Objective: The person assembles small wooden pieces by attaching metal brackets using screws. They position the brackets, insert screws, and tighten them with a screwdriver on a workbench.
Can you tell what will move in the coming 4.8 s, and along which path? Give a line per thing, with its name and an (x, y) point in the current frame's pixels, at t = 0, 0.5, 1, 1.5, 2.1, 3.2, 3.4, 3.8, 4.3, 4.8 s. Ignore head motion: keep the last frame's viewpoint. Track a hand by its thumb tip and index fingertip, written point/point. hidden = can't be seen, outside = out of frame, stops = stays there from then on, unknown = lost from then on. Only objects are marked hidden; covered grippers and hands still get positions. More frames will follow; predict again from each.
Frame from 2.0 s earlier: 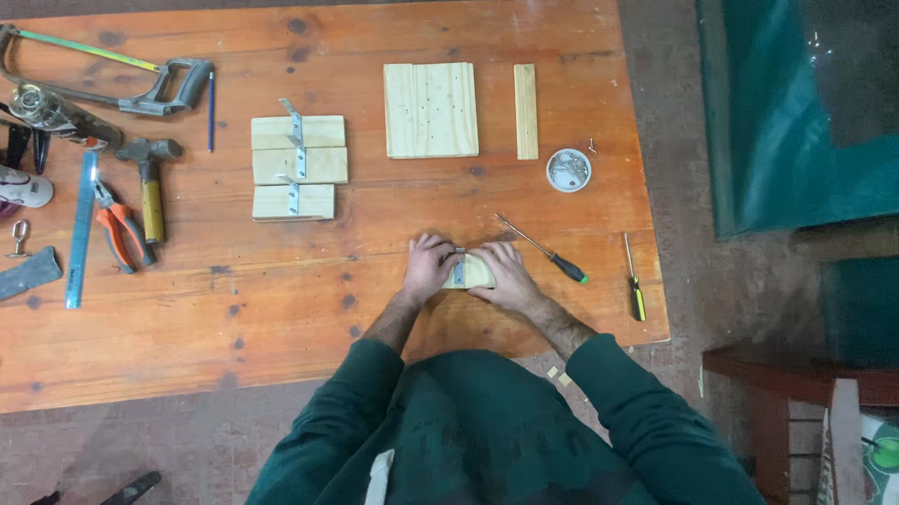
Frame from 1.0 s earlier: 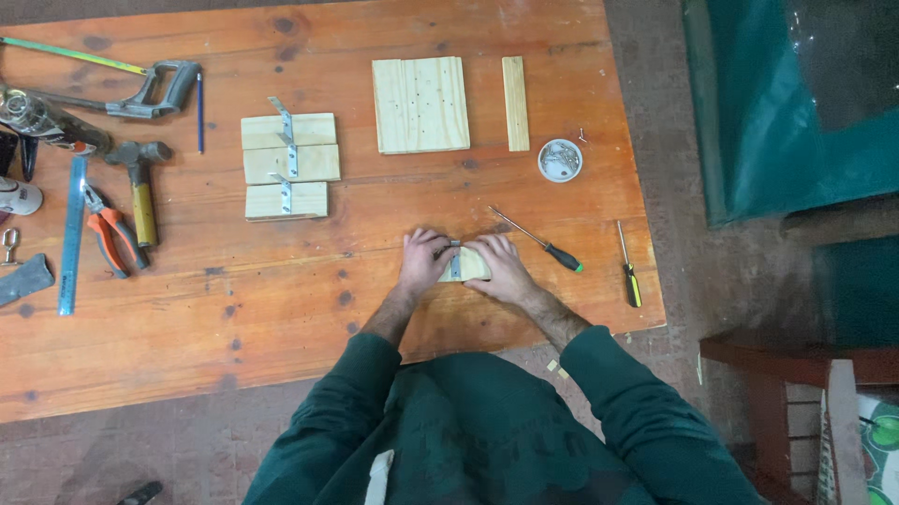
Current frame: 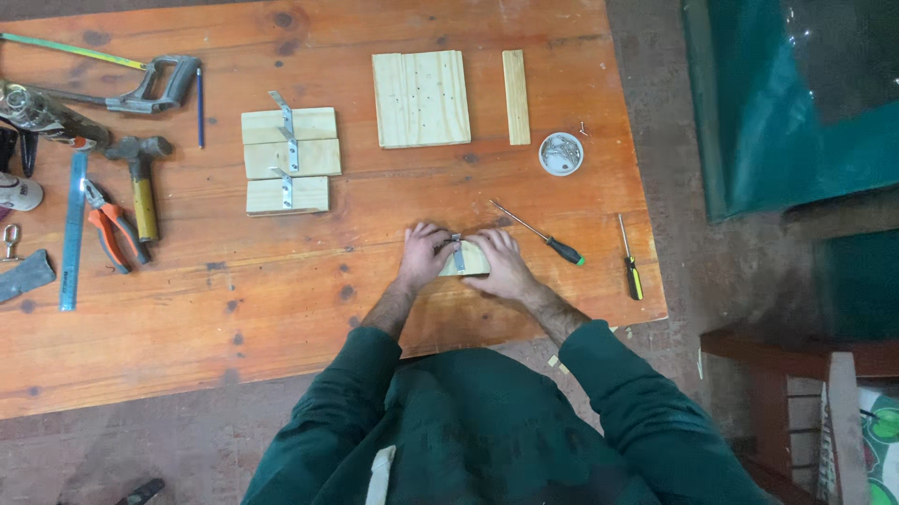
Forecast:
small screw: hidden hidden hidden hidden hidden hidden hidden hidden (550, 171) (537, 188)
left hand: (460, 244)/(455, 239) (460, 243)/(458, 239) (458, 243)/(457, 239) (433, 251)/(447, 229) (412, 237)/(420, 224) (543, 198)/(532, 205) (558, 175)/(555, 170) (538, 158)/(541, 156) (555, 172)/(560, 164) (542, 181)/(543, 174)
right hand: (462, 281)/(464, 238) (462, 272)/(465, 238) (460, 273)/(464, 239) (467, 266)/(466, 232) (465, 254)/(465, 230) (547, 209)/(547, 202) (556, 200)/(555, 195) (568, 207)/(565, 202) (570, 184)/(571, 170) (535, 198)/(537, 188)

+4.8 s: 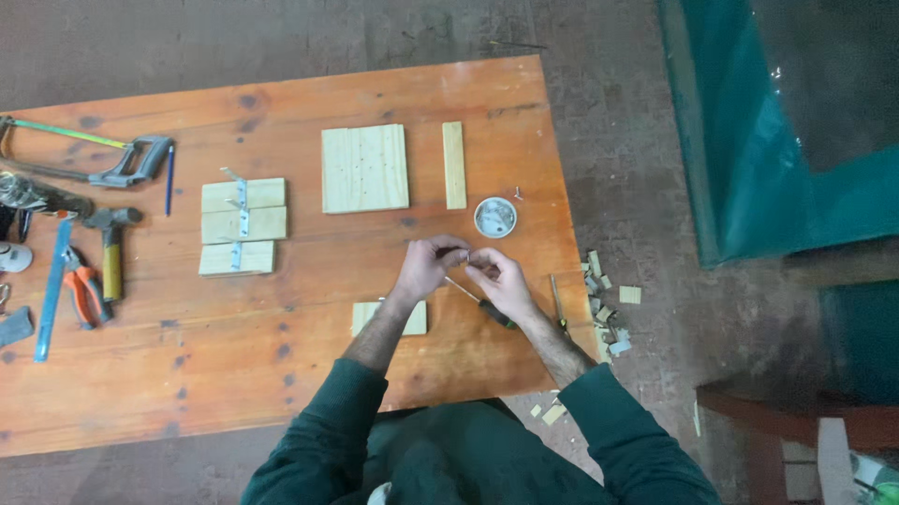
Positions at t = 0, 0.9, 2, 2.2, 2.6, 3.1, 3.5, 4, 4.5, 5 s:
screwdriver with black and green handle: (479, 302) (479, 301) (390, 297) (395, 300) (394, 298) (429, 309) (413, 314) (391, 314) stops
small screw: (466, 258) (375, 318) hidden hidden hidden hidden (392, 316) (393, 314) stops
left hand: (468, 253)/(470, 246) (375, 320)/(378, 309) (394, 318)/(397, 315) (393, 318)/(395, 315) (393, 316)/(394, 315) (395, 316)/(397, 314) (396, 313)/(397, 312) (393, 315)/(384, 297) (399, 316)/(399, 287) (402, 315)/(399, 295)
right hand: (466, 267)/(468, 258) (480, 312)/(486, 293) (397, 310)/(395, 298) (397, 309)/(394, 299) (401, 308)/(398, 297) (441, 318)/(441, 296) (432, 318)/(446, 308) (410, 315)/(419, 305) stops

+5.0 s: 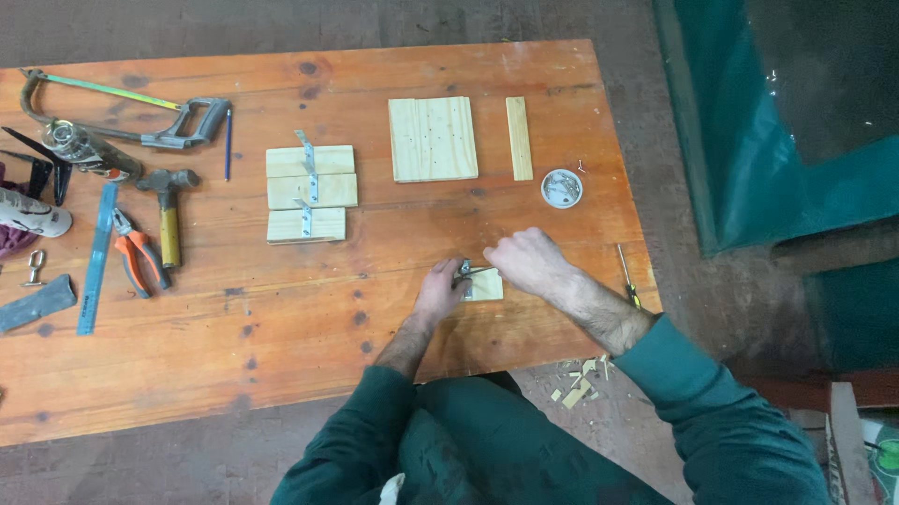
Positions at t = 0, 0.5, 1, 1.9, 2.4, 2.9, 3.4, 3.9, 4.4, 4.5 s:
screwdriver with black and green handle: (489, 268) (484, 271) (480, 271) (473, 271) (471, 269) (470, 268) (467, 268) (467, 270) (486, 270) (488, 271)
left hand: (469, 283)/(466, 263) (470, 282)/(460, 258) (465, 279)/(459, 273) (471, 282)/(469, 263) (471, 281)/(469, 266) (471, 281)/(468, 267) (474, 301)/(468, 266) (475, 312)/(472, 264) (472, 283)/(470, 264) (470, 284)/(470, 265)
right hand: (502, 273)/(505, 263) (496, 271)/(501, 265) (464, 265)/(466, 267) (494, 267)/(490, 259) (494, 266)/(489, 268) (487, 257)/(480, 256) (488, 256)/(476, 264) (483, 264)/(480, 267) (499, 268)/(502, 262) (503, 272)/(505, 265)

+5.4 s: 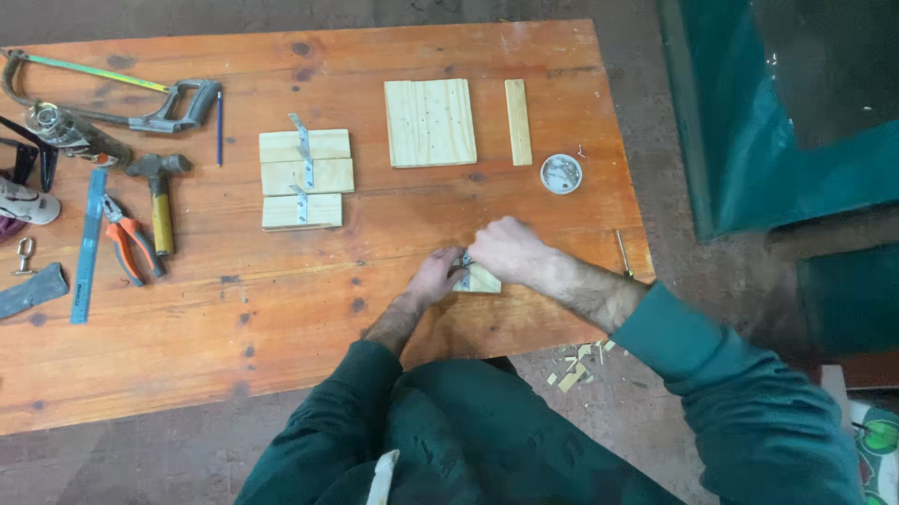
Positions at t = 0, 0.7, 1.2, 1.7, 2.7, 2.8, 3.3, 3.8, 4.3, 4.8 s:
right hand: (487, 256)/(488, 260) (464, 245)/(462, 242) (494, 251)/(492, 244) (469, 249)/(473, 240) (455, 254)/(472, 230) (455, 253)/(465, 238) (460, 242)/(462, 234) (488, 248)/(479, 241) (480, 244)/(477, 235) (473, 234)/(473, 227)

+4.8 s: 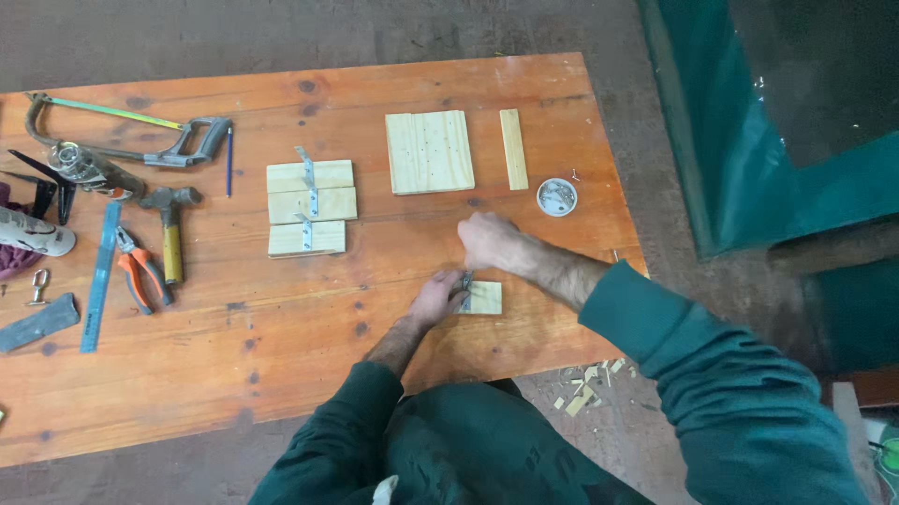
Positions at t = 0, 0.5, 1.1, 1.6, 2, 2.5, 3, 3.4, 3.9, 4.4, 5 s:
small wooden block: (471, 297) (472, 296) (473, 296) (473, 294) (473, 293) (472, 294) (471, 291) (470, 296) (466, 297) (463, 292) (406, 287)
metal angle bracket: (466, 292) (468, 293) (467, 293) (468, 291) (467, 289) (468, 290) (467, 289) (468, 290) (462, 290) (432, 285) (396, 278)
screwdriver with black and green handle: (468, 275) hidden hidden hidden (467, 275) (473, 270) (470, 273) (505, 270) (518, 306) (507, 290) (504, 274)
left hand: (467, 292)/(468, 273) (469, 293)/(470, 276) (469, 292)/(469, 276) (469, 289)/(466, 275) (471, 286)/(466, 273) (470, 287)/(470, 269) (469, 290)/(468, 268) (445, 288)/(447, 279) (462, 292)/(462, 286) (456, 291)/(456, 285) (396, 285)/(395, 278)
right hand: (473, 259)/(474, 251) (466, 265)/(472, 255) (489, 266)/(483, 263) (472, 261)/(470, 261) (467, 253)/(468, 253) (480, 252)/(483, 249) (470, 256)/(479, 249) (512, 277)/(521, 269) (526, 317)/(528, 302) (522, 299)/(520, 288) (517, 278)/(517, 268)

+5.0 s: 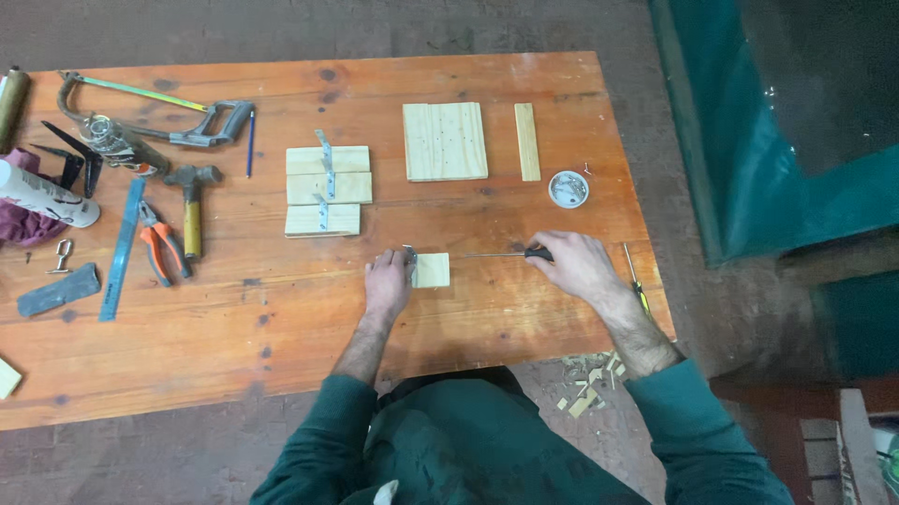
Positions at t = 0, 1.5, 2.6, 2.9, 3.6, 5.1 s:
small wooden block: (420, 271) (436, 297) (451, 291) stops
metal angle bracket: (410, 261) (429, 291) (446, 285) (447, 287) (448, 289) hidden
screwdriver with black and green handle: (520, 254) (481, 254) (464, 264) (456, 272) (449, 277) hidden
left hand: (410, 268)/(409, 262) (428, 292)/(427, 287) (450, 287)/(448, 282) stops
right hand: (533, 258)/(532, 249) (490, 260)/(492, 251) (472, 269)/(479, 261) (464, 274)/(474, 266) (457, 275)/(465, 268) (444, 268)/(447, 270)

